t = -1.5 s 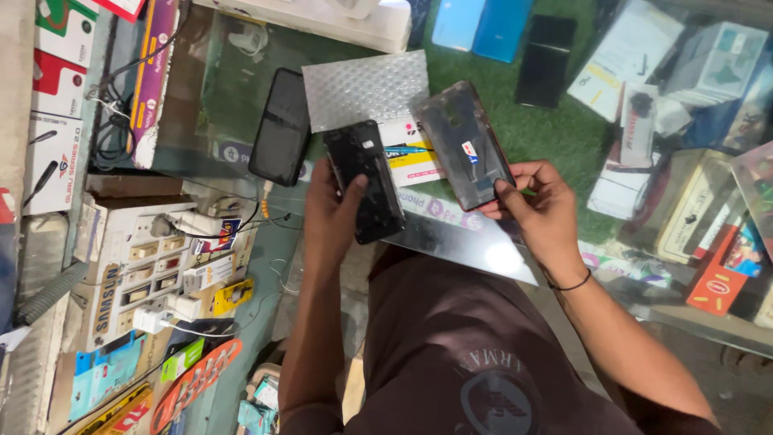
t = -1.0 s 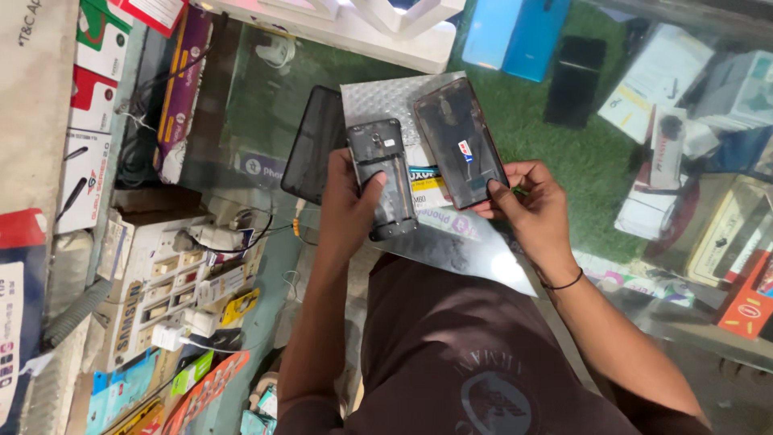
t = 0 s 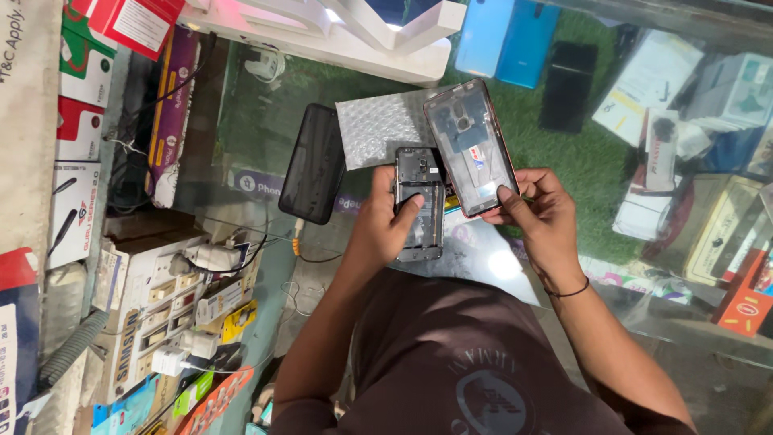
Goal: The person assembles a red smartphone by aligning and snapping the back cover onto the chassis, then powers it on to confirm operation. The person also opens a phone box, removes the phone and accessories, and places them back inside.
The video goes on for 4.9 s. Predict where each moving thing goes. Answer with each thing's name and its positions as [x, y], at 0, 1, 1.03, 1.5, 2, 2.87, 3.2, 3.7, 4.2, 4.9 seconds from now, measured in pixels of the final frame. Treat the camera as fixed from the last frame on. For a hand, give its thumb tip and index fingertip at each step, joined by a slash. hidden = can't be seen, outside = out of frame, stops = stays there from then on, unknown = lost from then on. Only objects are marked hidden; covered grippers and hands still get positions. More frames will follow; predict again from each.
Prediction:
black phone chassis: [419, 203] [419, 206] [419, 206] [414, 200] [406, 181] [403, 176] [402, 181] [402, 181] [402, 181] hidden
dark phone back cover: [471, 147] [473, 147] [473, 147] [481, 139] [458, 147] [455, 152] [455, 152] [455, 152] [455, 152] hidden
small blue screwdriver: [453, 211] [453, 211] [453, 211] [453, 211] [495, 227] [577, 258] [590, 312] [578, 264] [596, 211] [758, 299]
left hand: [419, 196]/[406, 175] [416, 196]/[404, 179] [416, 195]/[404, 179] [411, 189]/[396, 171] [410, 182]/[382, 162] [426, 202]/[397, 182] [463, 244]/[449, 220] [484, 295]/[480, 274] [495, 318]/[493, 298] outside
right hand: [504, 191]/[508, 180] [508, 189]/[512, 175] [508, 189]/[512, 175] [513, 183]/[519, 169] [486, 190]/[501, 172] [556, 243]/[582, 228] [581, 303]/[572, 286] [555, 263]/[571, 247] [551, 239]/[581, 220] outside

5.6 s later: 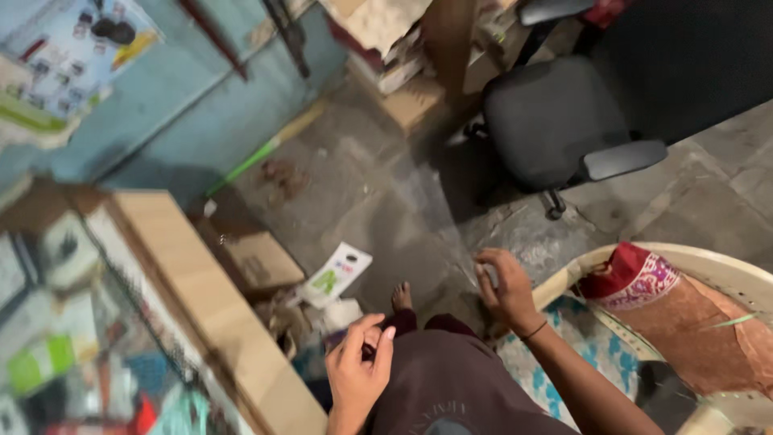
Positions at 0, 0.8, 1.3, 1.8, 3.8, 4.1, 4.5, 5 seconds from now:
black office chair: [610, 103] [610, 103] [619, 103] [590, 112] hidden hidden [587, 111] [587, 111]
left hand: [388, 328]/[378, 316] [556, 146]/[551, 129] [580, 108]/[577, 91] [720, 59]/[713, 47] unknown
right hand: [481, 269]/[480, 258] outside outside outside unknown

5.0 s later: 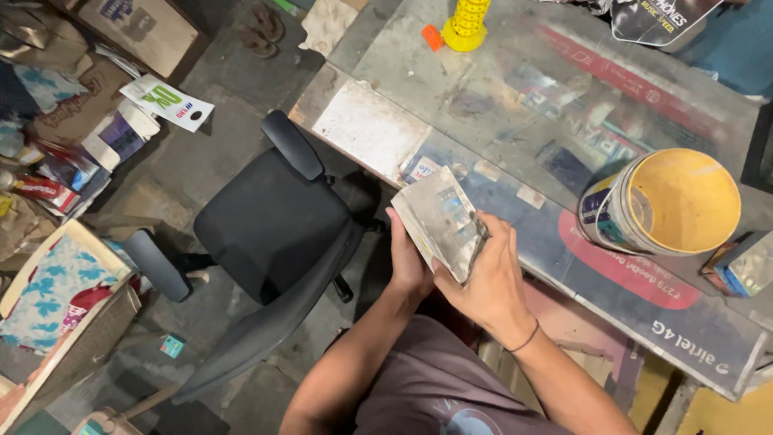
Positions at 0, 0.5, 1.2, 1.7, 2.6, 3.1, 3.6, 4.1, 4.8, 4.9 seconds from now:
white phone box base: [432, 232] [437, 217] [437, 199] [445, 179] [439, 181] [438, 180] [436, 177] [436, 171] [452, 182] [453, 182]
dusty white box lid: [441, 224] [458, 167] [444, 125] [498, 118] [484, 85] stops
pink perforated phone case: hidden hidden hidden [448, 153] [440, 111] [450, 93] [496, 123] [490, 120] [485, 87] [485, 87]
red smartphone: hidden hidden hidden hidden hidden [430, 191] [436, 180] [436, 176] [452, 178] [454, 178]
black charger with cable: hidden hidden hidden [445, 154] [437, 156] [435, 152] [471, 134] [472, 156] stops
black wired earphones: hidden hidden hidden hidden hidden [435, 196] [446, 170] [444, 154] [453, 155] [454, 156]
left hand: [388, 211]/[438, 192] [413, 210]/[437, 197] [419, 203]/[440, 181] [421, 170]/[448, 160] [415, 172]/[445, 162] [412, 168]/[441, 160] [410, 167]/[439, 157] [412, 160]/[442, 154] [431, 166]/[459, 167] [435, 165]/[463, 167]
right hand: [437, 263]/[483, 210] [449, 230]/[493, 186] [445, 218]/[487, 176] [498, 188]/[541, 161] [451, 206]/[450, 183] [469, 187]/[470, 172] [518, 210]/[525, 201] [488, 186]/[490, 174] [449, 189]/[443, 163] [452, 188]/[449, 164]

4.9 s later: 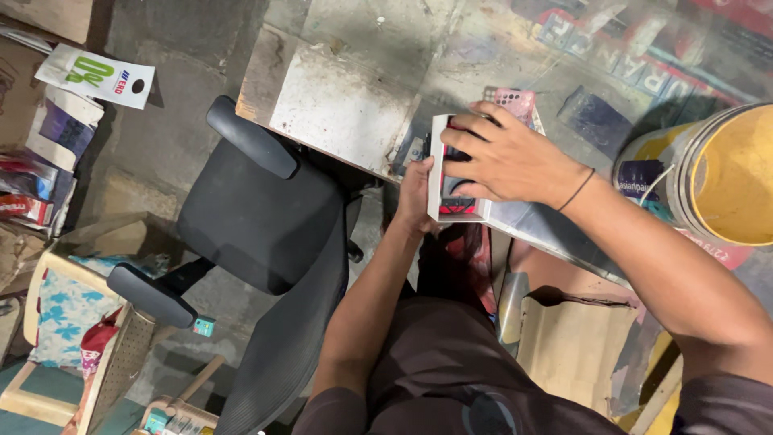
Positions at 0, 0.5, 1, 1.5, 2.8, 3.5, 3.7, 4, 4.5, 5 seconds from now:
white phone box base: [457, 168] [456, 168] [456, 161] [456, 161] [467, 165] [445, 156] [439, 156] [433, 159] stops
pink perforated phone case: [512, 109] [512, 109] [512, 109] [512, 109] [512, 109] [512, 109] [512, 109] [512, 109] [501, 100] [432, 109]
red smartphone: [458, 172] [474, 170] [515, 118] [529, 140] hidden [522, 139] [522, 139] [522, 139] [519, 138] [452, 163]
black wired earphones: [454, 133] [462, 132] [472, 130] [470, 127] [474, 131] [452, 128] [445, 128] [440, 133] [442, 135] hidden
left hand: [431, 150]/[467, 145] [429, 150]/[464, 143] [425, 145]/[460, 136] [424, 145]/[460, 142] [441, 151]/[473, 145] [416, 148]/[451, 138] [406, 147]/[438, 135] [403, 149]/[434, 137] [407, 148]/[436, 138] [417, 142]/[442, 136]
right hand: [457, 194]/[450, 164] [503, 169]/[472, 162] [559, 100]/[544, 96] [545, 147]/[549, 141] [484, 144]/[482, 136] [543, 158]/[559, 158] [570, 150]/[569, 147] [493, 152]/[555, 123] [496, 145]/[536, 118] [429, 165]/[468, 141]

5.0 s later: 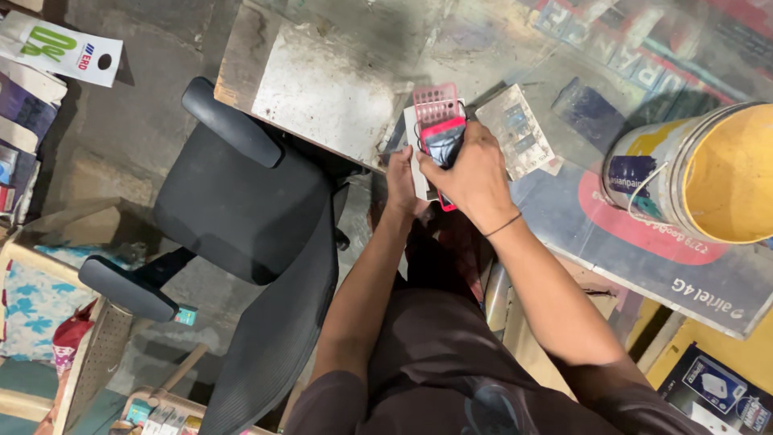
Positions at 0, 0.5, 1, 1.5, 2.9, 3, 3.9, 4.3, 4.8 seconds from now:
white phone box base: [425, 155] [424, 146] [427, 150] [409, 155] [409, 159] [415, 163] [422, 161] stops
pink perforated phone case: [437, 111] [427, 128] hidden hidden hidden hidden hidden hidden hidden
red smartphone: [446, 157] [451, 186] [427, 150] [408, 155] [407, 161] [414, 164] [419, 164] stops
black charger with cable: [458, 130] [458, 130] [458, 130] [458, 130] [387, 148] [393, 153] [399, 157] stops
black wired earphones: hidden hidden hidden hidden [433, 109] [432, 120] [437, 178] [449, 183] [450, 189]
left hand: [408, 133]/[434, 126] [397, 133]/[428, 124] [398, 137]/[430, 122] [380, 147]/[419, 122] [378, 150]/[411, 133] [382, 150]/[413, 134] [391, 151]/[425, 137] stops
right hand: [421, 157]/[462, 133] [448, 165]/[462, 158] [429, 154]/[455, 127] [472, 128]/[478, 114] [441, 144]/[448, 123] [444, 120]/[456, 95] [438, 191]/[438, 179] [491, 184]/[481, 172] [457, 206]/[463, 191]

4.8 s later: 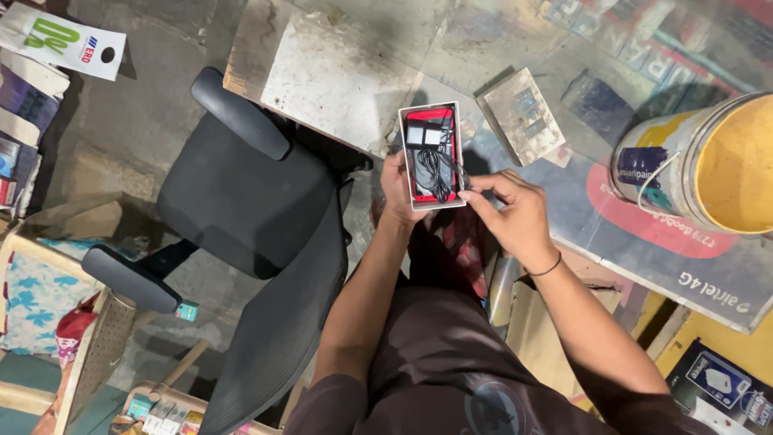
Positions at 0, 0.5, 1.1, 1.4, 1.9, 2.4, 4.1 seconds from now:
white phone box base: [432, 156] [435, 152] [433, 150] [429, 149] [430, 144] [473, 158] hidden
dusty white box lid: [519, 116] [519, 116] [519, 116] [519, 116] [477, 150] [487, 151] hidden
red smartphone: [432, 156] [435, 153] [433, 151] [429, 150] [426, 138] hidden hidden
black wired earphones: [460, 179] [452, 159] [449, 170] [447, 170] hidden hidden hidden
left hand: [401, 146]/[435, 133] [402, 144]/[436, 129] [401, 144]/[432, 127] [397, 144]/[431, 128] [409, 141]/[441, 118] [436, 145]/[473, 125] [493, 339]/[510, 299]
right hand: [467, 196]/[473, 182] [461, 172]/[456, 166] [456, 201]/[457, 190] [506, 144]/[550, 115] [469, 176]/[529, 103] [469, 188]/[533, 117] unknown

